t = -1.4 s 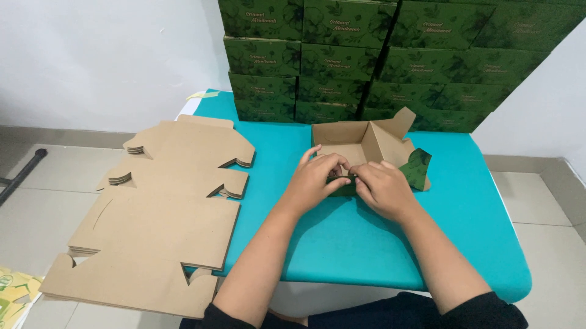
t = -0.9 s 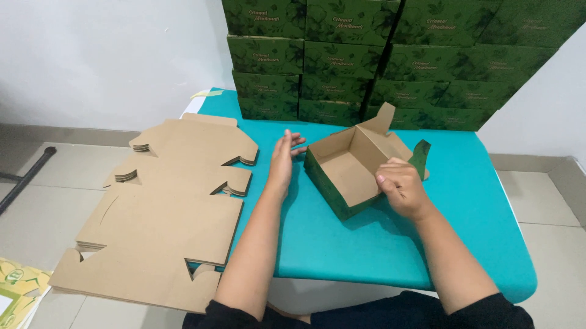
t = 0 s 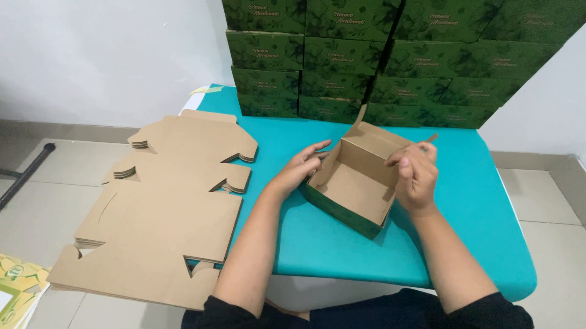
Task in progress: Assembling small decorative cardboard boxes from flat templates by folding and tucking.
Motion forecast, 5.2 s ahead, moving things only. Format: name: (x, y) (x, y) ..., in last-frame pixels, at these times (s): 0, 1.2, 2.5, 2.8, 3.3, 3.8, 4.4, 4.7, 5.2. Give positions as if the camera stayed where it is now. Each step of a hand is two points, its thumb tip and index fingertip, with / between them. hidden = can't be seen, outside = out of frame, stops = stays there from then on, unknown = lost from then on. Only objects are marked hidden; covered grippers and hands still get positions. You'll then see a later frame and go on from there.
green and brown floral cardboard box: (359, 181) (368, 178) (368, 180) (366, 179) (375, 181) (374, 181) (369, 177) (368, 177) (373, 183)
left hand: (321, 167)/(329, 142) (326, 149)/(329, 137) (324, 150)/(332, 139) (324, 150)/(332, 139) (332, 153)/(327, 146) (348, 177)/(330, 136) (325, 157)/(329, 126) (319, 155)/(326, 128) (328, 173)/(345, 137)
right hand: (408, 156)/(389, 166) (432, 141)/(420, 122) (414, 172)/(419, 169) (419, 174)/(423, 162) (412, 180)/(425, 171) (407, 182)/(420, 169) (406, 184)/(418, 181) (403, 184)/(415, 181) (415, 183)/(423, 149)

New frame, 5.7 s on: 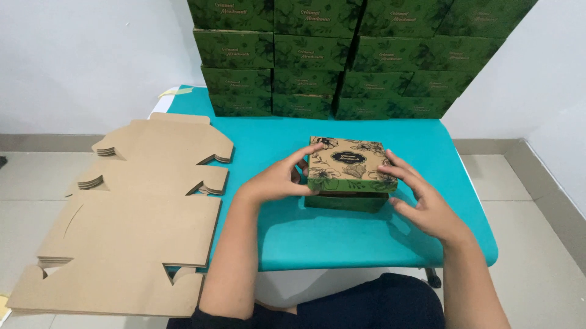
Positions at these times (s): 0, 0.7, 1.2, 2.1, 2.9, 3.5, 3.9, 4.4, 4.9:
green and brown floral cardboard box: (349, 174) (348, 177) (349, 176) (352, 177) (355, 181) (352, 181) (257, 174) (116, 135) (150, 124)
left hand: (313, 194)/(318, 147) (319, 195)/(325, 175) (329, 205)/(336, 185) (323, 192)/(322, 189) (323, 205)/(312, 184) (336, 230)/(310, 202) (260, 261)/(216, 212) (103, 147)/(96, 149) (138, 142)/(130, 139)
right hand: (393, 200)/(378, 168) (388, 200)/(379, 187) (382, 207)/(380, 186) (384, 202)/(378, 186) (386, 203)/(380, 182) (388, 204)/(398, 181) (314, 216)/(315, 185) (164, 164)/(171, 138) (172, 163)/(189, 142)

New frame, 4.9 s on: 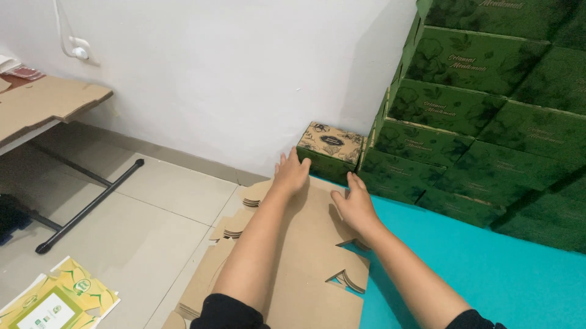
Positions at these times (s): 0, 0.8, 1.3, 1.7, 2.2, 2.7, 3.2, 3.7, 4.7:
green and brown floral cardboard box: (330, 150) (383, 124) stops
flat die-cut cardboard box template: (293, 256) (293, 256) (338, 218) (477, 310) (509, 310) (508, 310) (512, 312) (539, 313) (516, 306)
left hand: (307, 159)/(294, 149) (239, 283)/(235, 242) outside/(289, 328) outside outside outside outside outside outside
right hand: (333, 193)/(349, 175) outside/(359, 302) outside outside outside outside outside outside outside

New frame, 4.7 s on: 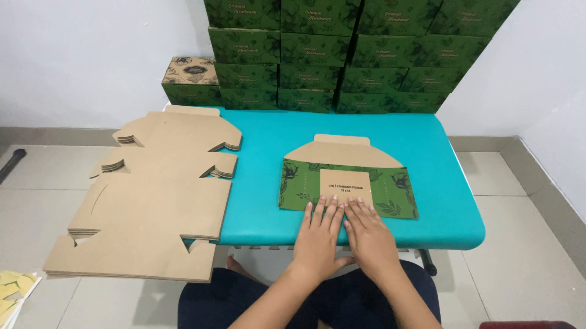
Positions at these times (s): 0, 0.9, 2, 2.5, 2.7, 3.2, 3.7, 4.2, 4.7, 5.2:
flat die-cut cardboard box template: (347, 183) (352, 180) (342, 158) (342, 160) (342, 160) (344, 159) (400, 126) (373, 180) (362, 181) (363, 178)
left hand: (354, 258)/(338, 203) (309, 199)/(292, 173) (323, 208)/(315, 187) (348, 238)/(324, 199) (351, 243)/(325, 199) (346, 244)/(328, 199) (352, 245)/(329, 195) (284, 216)/(290, 185) (281, 204)/(275, 182) (295, 224)/(288, 199)
right hand: (346, 224)/(348, 205) (386, 222)/(386, 206) (336, 213)/(348, 189) (385, 204)/(383, 197) (393, 197)/(395, 193) (396, 152)/(406, 142) (456, 144)/(460, 129) (361, 225)/(355, 207) (330, 248)/(342, 220) (298, 225)/(300, 197)

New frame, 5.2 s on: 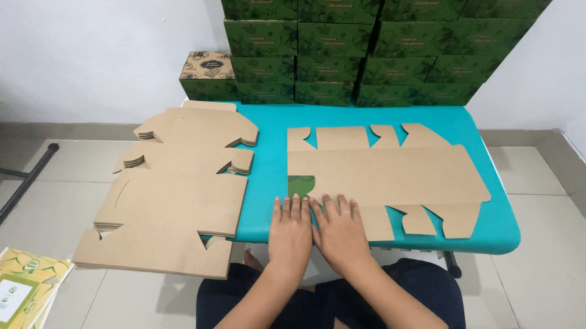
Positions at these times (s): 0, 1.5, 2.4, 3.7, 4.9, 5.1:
flat die-cut cardboard box template: (381, 177) (376, 181) (376, 180) (379, 171) (370, 174) (369, 176)
left hand: (308, 223)/(301, 198) (308, 204)/(296, 204) (305, 222)/(302, 201) (337, 224)/(326, 202) (376, 237)/(373, 204) (379, 234)/(373, 206)
right hand: (311, 226)/(314, 197) (321, 246)/(318, 212) (321, 249)/(322, 213) (363, 221)/(370, 200) (385, 211)/(411, 171) (380, 217)/(387, 198)

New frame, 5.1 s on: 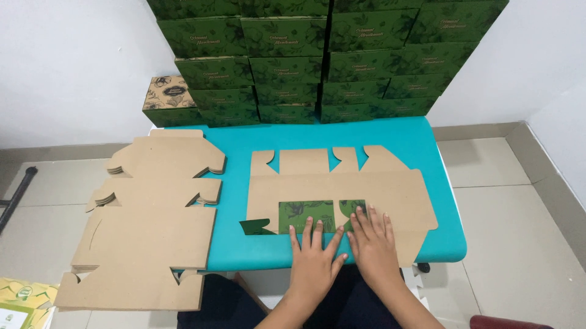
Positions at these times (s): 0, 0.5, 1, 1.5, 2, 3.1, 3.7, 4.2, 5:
flat die-cut cardboard box template: (337, 196) (337, 196) (337, 195) (337, 195) (337, 193) (334, 210) (374, 219) (378, 208) (364, 193)
left hand: (347, 255)/(341, 226) (348, 275)/(340, 227) (349, 268)/(348, 222) (350, 267)/(352, 222) (352, 265)/(352, 221) (341, 269)/(341, 243) (361, 301)/(335, 252) (317, 246)/(303, 220) (304, 261)/(288, 235)
right hand: (349, 235)/(355, 215) (342, 245)/(347, 225) (407, 256)/(391, 228) (373, 238)/(382, 214) (407, 227)/(413, 207) (420, 222)/(428, 207) (446, 262)/(462, 215) (363, 291)/(370, 245) (305, 255)/(305, 227)

